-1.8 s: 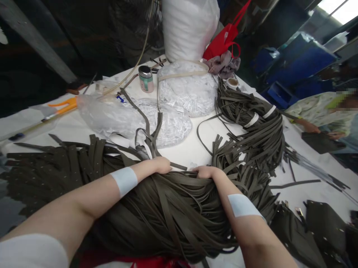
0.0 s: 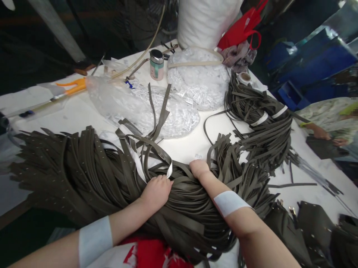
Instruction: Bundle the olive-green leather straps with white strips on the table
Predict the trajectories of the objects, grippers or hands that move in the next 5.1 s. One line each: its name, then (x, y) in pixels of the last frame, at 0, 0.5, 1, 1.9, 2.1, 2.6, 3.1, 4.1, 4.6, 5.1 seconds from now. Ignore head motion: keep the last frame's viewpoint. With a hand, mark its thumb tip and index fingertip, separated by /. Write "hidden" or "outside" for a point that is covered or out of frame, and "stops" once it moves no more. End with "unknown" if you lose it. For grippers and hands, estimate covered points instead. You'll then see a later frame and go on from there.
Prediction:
large bunch of olive-green leather straps: (159, 205) (163, 206) (165, 206) (163, 207) (165, 212) (160, 221) (158, 219) (161, 216) stops
left hand: (171, 183)/(166, 187) (172, 183)/(167, 185) (173, 183)/(168, 187) (186, 176)/(178, 179) (189, 196)/(181, 196) (188, 218)/(181, 215) (186, 219)/(181, 214) (185, 214)/(180, 211) stops

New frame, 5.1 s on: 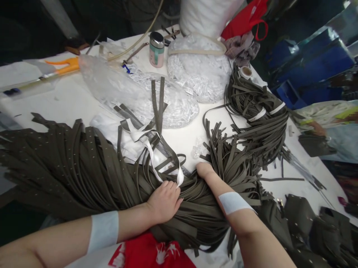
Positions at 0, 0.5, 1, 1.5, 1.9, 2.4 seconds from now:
left hand: (181, 199)/(176, 196) (181, 199)/(177, 196) (181, 198)/(177, 195) (181, 197)/(177, 195) (181, 197)/(177, 194) (182, 193)/(178, 188)
right hand: (196, 168)/(198, 166) (216, 168)/(215, 160) (321, 166)/(319, 173) (277, 162)/(279, 160) (197, 164)/(200, 164) (273, 139)/(265, 129)

